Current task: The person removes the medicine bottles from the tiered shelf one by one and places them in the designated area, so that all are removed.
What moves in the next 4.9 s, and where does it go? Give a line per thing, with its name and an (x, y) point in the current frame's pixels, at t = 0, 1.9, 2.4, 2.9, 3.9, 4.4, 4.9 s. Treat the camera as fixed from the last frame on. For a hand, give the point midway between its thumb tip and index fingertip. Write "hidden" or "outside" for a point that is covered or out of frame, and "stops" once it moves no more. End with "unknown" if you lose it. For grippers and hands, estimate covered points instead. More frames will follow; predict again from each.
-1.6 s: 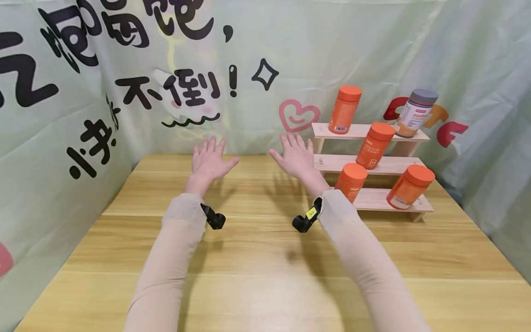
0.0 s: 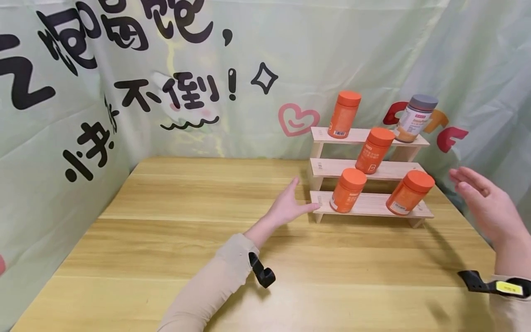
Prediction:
three-tier wooden shelf: (370, 172) (365, 174) (349, 175) (330, 177) (293, 178) (283, 179) (281, 178)
gray-capped medicine bottle: (416, 118) (411, 119) (394, 121) (375, 122) (335, 123) (324, 123) (323, 122)
tall orange bottle with barcode: (344, 114) (339, 115) (322, 117) (302, 118) (262, 118) (251, 118) (250, 119)
tall orange bottle with white logo: (374, 151) (370, 151) (353, 155) (333, 156) (292, 157) (282, 157) (280, 157)
orange bottle with white text: (348, 191) (341, 192) (325, 196) (303, 197) (260, 199) (249, 200) (247, 199)
wide orange bottle with pale label: (410, 193) (405, 195) (389, 198) (368, 200) (325, 202) (315, 202) (313, 201)
left hand: (313, 190) (316, 200) (300, 205) (280, 207) (240, 209) (230, 209) (229, 207)
right hand: (463, 177) (424, 204) (412, 209) (393, 212) (356, 215) (347, 214) (352, 201)

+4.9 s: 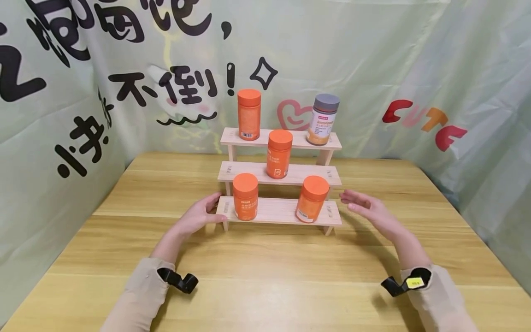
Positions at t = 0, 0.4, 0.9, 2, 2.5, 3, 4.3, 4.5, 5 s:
gray-capped medicine bottle: (323, 119) (323, 119) (323, 119) (322, 119) (325, 120) (341, 120) (372, 162) (368, 169) (362, 179)
right hand: (351, 199) (371, 171) (359, 134) (328, 112) (330, 112) (346, 111) (378, 158) (373, 166) (369, 174)

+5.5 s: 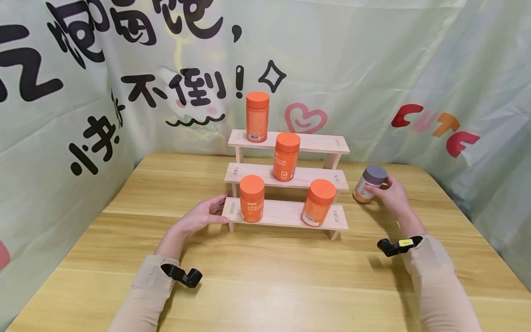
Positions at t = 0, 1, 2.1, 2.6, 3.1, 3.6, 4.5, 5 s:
tall orange bottle with barcode: (257, 117) (257, 117) (257, 117) (257, 117) (257, 117) (257, 117) (260, 117) (280, 103)
right hand: (376, 181) (395, 173) (368, 126) (333, 104) (296, 94) (268, 96) (264, 101) (286, 89)

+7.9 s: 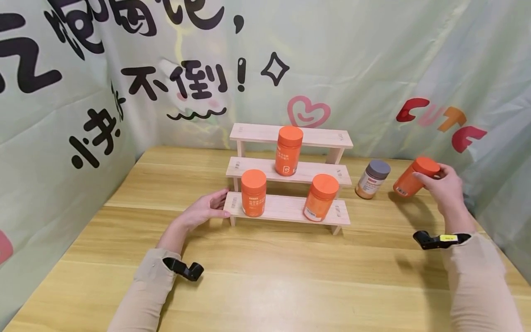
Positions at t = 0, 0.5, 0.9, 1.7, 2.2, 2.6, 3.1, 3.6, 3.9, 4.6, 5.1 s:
tall orange bottle with barcode: (416, 177) (408, 184) (403, 183) stops
right hand: (428, 169) (422, 176) (415, 177) (432, 173) (436, 158) (417, 144) (379, 132) (340, 126) (318, 126) (295, 132) (294, 138)

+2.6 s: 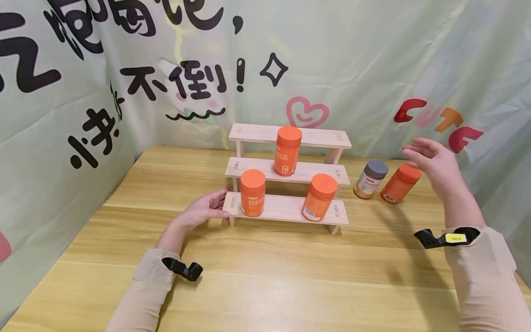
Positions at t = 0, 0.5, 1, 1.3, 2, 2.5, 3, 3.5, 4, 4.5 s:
tall orange bottle with white logo: (288, 151) (288, 151) (288, 151) (288, 151) (287, 151) (289, 152) (302, 142) (342, 124) (388, 134) (405, 159)
right hand: (414, 144) (377, 132) (338, 126) (316, 126) (294, 132) (293, 138) (308, 127) (354, 107) (402, 116) (419, 146)

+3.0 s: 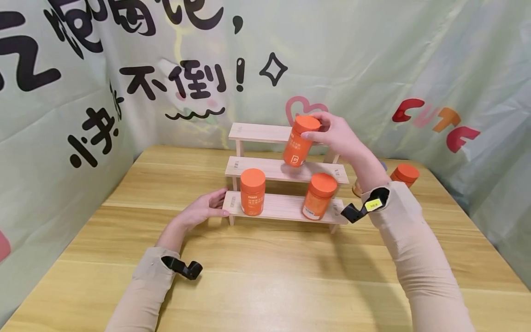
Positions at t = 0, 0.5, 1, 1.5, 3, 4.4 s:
tall orange bottle with white logo: (301, 141) (341, 123) (386, 133) (403, 158) (396, 196) (395, 196)
right hand: (308, 126) (353, 107) (400, 116) (417, 145) (408, 185) (424, 169)

